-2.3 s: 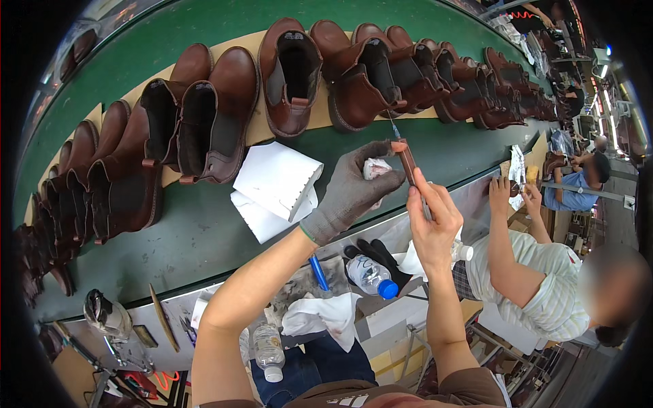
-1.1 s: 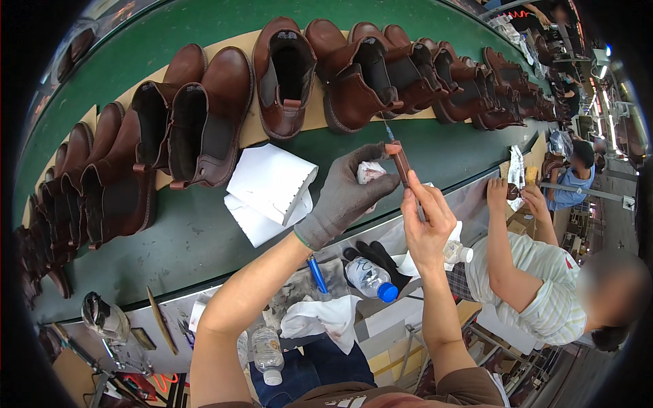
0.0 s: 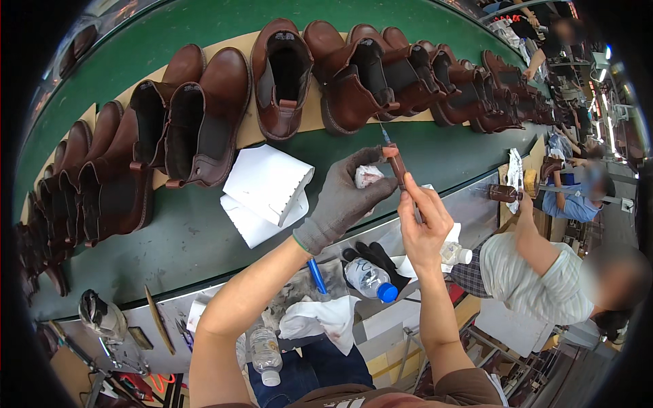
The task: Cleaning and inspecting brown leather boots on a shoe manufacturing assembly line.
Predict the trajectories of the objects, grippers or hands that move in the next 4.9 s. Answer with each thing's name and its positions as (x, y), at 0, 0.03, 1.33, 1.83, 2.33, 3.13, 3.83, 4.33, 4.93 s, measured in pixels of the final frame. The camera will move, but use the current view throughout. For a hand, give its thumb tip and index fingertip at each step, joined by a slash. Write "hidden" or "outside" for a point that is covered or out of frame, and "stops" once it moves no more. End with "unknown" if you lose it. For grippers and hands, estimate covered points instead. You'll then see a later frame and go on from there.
syringe of brown dye: (396, 165) (396, 165) (462, 193) (468, 177) (468, 176) (465, 174) (461, 174) stops
small stained cloth wad: (367, 176) (367, 177) (405, 103) (424, 101) (424, 100) (420, 102) (418, 101) stops
brown leather boot: (344, 88) (344, 88) (378, 129) (387, 126) stops
left hand: (394, 184)/(393, 153) (393, 183)/(393, 152) (418, 121)/(412, 106) (436, 115)/(434, 106) (436, 114)/(436, 107) (432, 116)/(430, 107) (431, 117)/(428, 106) (427, 115)/(428, 106) (425, 114)/(426, 105)
right hand: (407, 196)/(411, 174) (406, 196)/(410, 174) (472, 231)/(481, 209) (480, 212)/(485, 189) (479, 211)/(483, 189) (478, 208)/(482, 188) (476, 208)/(479, 186) stops

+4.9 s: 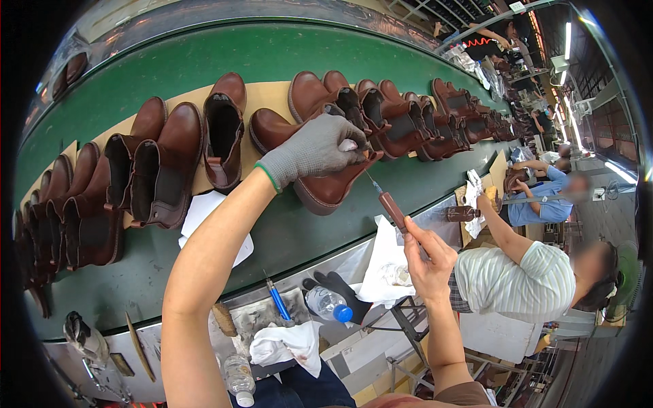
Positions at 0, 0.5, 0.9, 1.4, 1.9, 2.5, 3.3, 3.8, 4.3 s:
syringe of brown dye: (392, 209) (394, 207) (408, 196) (395, 110) (379, 85) (421, 121) (396, 177) (392, 177) (430, 199)
small stained cloth wad: (348, 146) (347, 146) (344, 141) (296, 97) (297, 91) (323, 81) (351, 110) (349, 111) (296, 80)
brown leather boot: (318, 171) (318, 171) (315, 168) (311, 128) (312, 117) (324, 127) (328, 151) (326, 150) (302, 114)
left hand: (357, 158)/(359, 149) (357, 159)/(357, 150) (353, 155)/(353, 147) (321, 94)/(320, 90) (314, 86)/(315, 81) (344, 81)/(338, 78) (368, 122)/(358, 112) (366, 123)/(357, 114) (313, 92)/(314, 81)
right hand: (410, 238)/(410, 220) (411, 235)/(410, 216) (418, 230)/(421, 209) (331, 138)/(353, 116) (328, 99)/(345, 86) (392, 153)/(395, 133) (405, 207)/(410, 182) (402, 206)/(408, 181) (429, 231)/(444, 208)

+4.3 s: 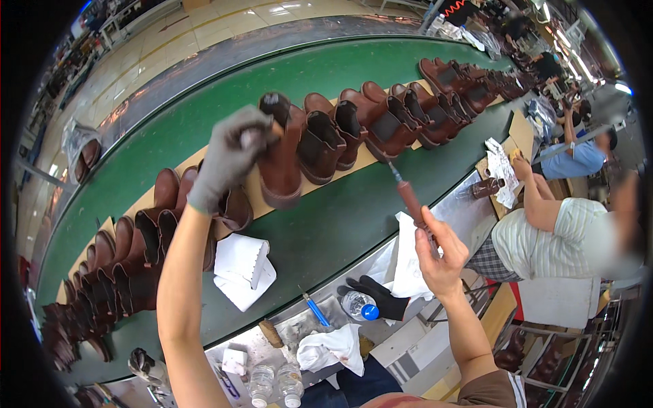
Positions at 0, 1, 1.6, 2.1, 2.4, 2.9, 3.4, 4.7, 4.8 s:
syringe of brown dye: (411, 204) (349, 282) (355, 281) (312, 296) (283, 337) (251, 351) (227, 402) (277, 334) (257, 356)
small stained cloth wad: (251, 138) (319, 254) (319, 253) (212, 289) (205, 351) (205, 351) hidden hidden hidden
brown leather boot: (281, 153) (266, 162) (266, 162) (266, 162) (266, 162) (266, 162) (266, 162) hidden hidden
brown leather boot: (404, 112) (404, 112) (404, 112) (404, 112) (412, 113) (457, 156) (417, 134) hidden hidden
left hand: (273, 139)/(272, 128) (313, 231)/(329, 232) (298, 224)/(324, 215) (288, 274)/(310, 283) (265, 322)/(281, 325) (238, 338)/(258, 342) outside/(236, 399) outside outside
right hand: (419, 234)/(426, 210) (380, 306)/(380, 280) (391, 307)/(390, 279) (433, 153)/(433, 128) (427, 122)/(416, 100) (473, 104)/(474, 104) (402, 67)/(403, 60) (294, 347)/(286, 332) (281, 363)/(272, 352)

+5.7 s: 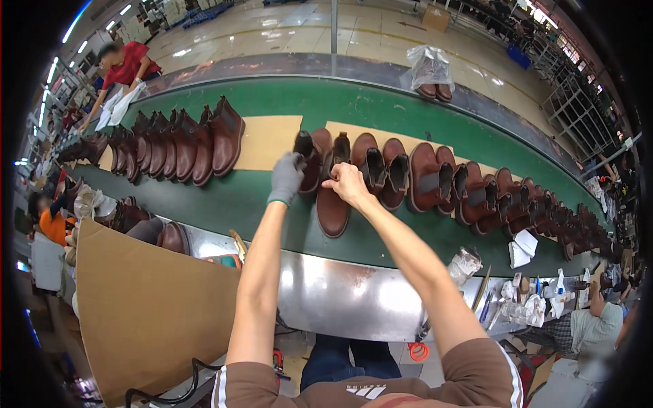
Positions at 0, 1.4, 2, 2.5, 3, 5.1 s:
brown leather boot: (310, 160) (331, 282) stops
brown leather boot: (334, 194) (382, 293) stops
corded heating iron with brass tip: (241, 246) (254, 264) (268, 270) (267, 267) (263, 272) (261, 271)
left hand: (304, 166)/(302, 159) (277, 288)/(270, 288) (272, 314)/(278, 319) (281, 377)/(277, 369) (288, 379)/(268, 364) outside
right hand: (329, 188)/(342, 178) (319, 355)/(311, 348) (272, 295)/(269, 304) (263, 288)/(265, 288) (266, 291)/(277, 282) (287, 329)/(291, 331)

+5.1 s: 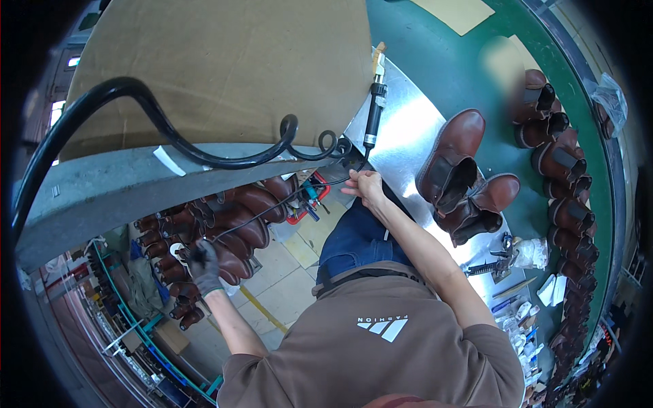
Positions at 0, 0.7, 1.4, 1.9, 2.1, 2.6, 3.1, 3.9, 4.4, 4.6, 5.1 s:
brown leather boot: (450, 158) (450, 158) (457, 156) (475, 216) (480, 177) (449, 181) (451, 187) (459, 193) (472, 205) (476, 205) (458, 203)
brown leather boot: (480, 207) (480, 207) (469, 201) (491, 218) (469, 201) (467, 207) (472, 248) (463, 218) (470, 229) (475, 227) (465, 229)
spray gun with wrapped cup: (518, 257) (518, 257) (518, 257) (518, 257) (518, 257) (518, 257) (518, 257) (518, 257) (507, 251) (517, 271) (539, 265)
left hand: (195, 246)/(195, 239) (328, 227)/(324, 217) (428, 117)/(435, 138) (475, 153)/(476, 174) (465, 153)/(474, 171) (473, 176)/(464, 137) (480, 165)/(481, 157) (484, 162)/(491, 174) (501, 175)/(506, 178) (498, 187)/(504, 186) (479, 186)/(488, 188)
right hand: (351, 171)/(353, 176) (375, 224)/(377, 212) (492, 215)/(469, 208) (499, 244)/(479, 224) (511, 254)/(493, 229) (495, 200)/(499, 211) (504, 227)/(496, 216) (484, 221)/(514, 224) (485, 252)/(481, 257) (491, 272)/(497, 270) (508, 289)/(519, 280)

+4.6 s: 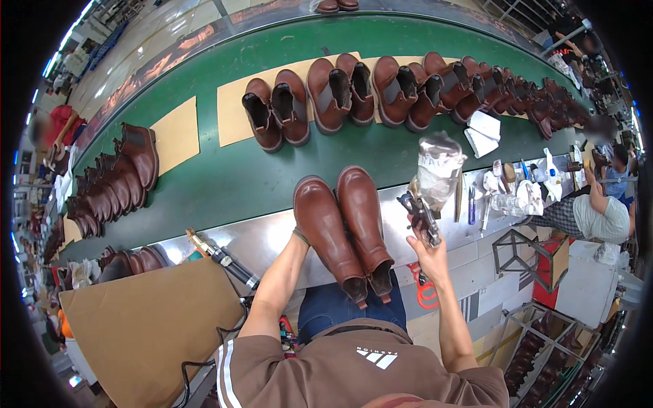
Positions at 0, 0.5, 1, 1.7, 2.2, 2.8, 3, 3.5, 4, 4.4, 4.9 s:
brown leather boot: (328, 235) (337, 232) (336, 231) (337, 235) (343, 235) (332, 222) (327, 226) (328, 233) (332, 234) (337, 228) (333, 226)
brown leather boot: (365, 226) (373, 226) (373, 228) (377, 233) (383, 240) (367, 227) (364, 233) (366, 232) (370, 231) (368, 223) (366, 222)
spray gun with wrapped cup: (432, 194) (414, 191) (430, 198) (436, 171) (401, 168) (394, 189) (370, 175) (415, 176) (447, 186) (419, 196) (413, 191)
left hand: (327, 197)/(332, 186) (333, 201)/(341, 189) (339, 197)/(342, 183) (343, 204)/(348, 194) (350, 203)/(356, 191) (325, 191)/(331, 184) (322, 187)/(331, 182) (327, 203)/(333, 193) (328, 202)/(335, 194) (290, 160)/(324, 163) (321, 250)/(324, 243)
right hand: (409, 236)/(414, 225) (400, 263)/(407, 237) (413, 262)/(419, 246) (427, 233)/(432, 225) (398, 244)/(405, 241) (391, 254)/(398, 232) (376, 239)/(383, 222) (399, 233)/(405, 232) (425, 236)/(430, 244) (407, 229)/(414, 234) (390, 229)/(385, 235)

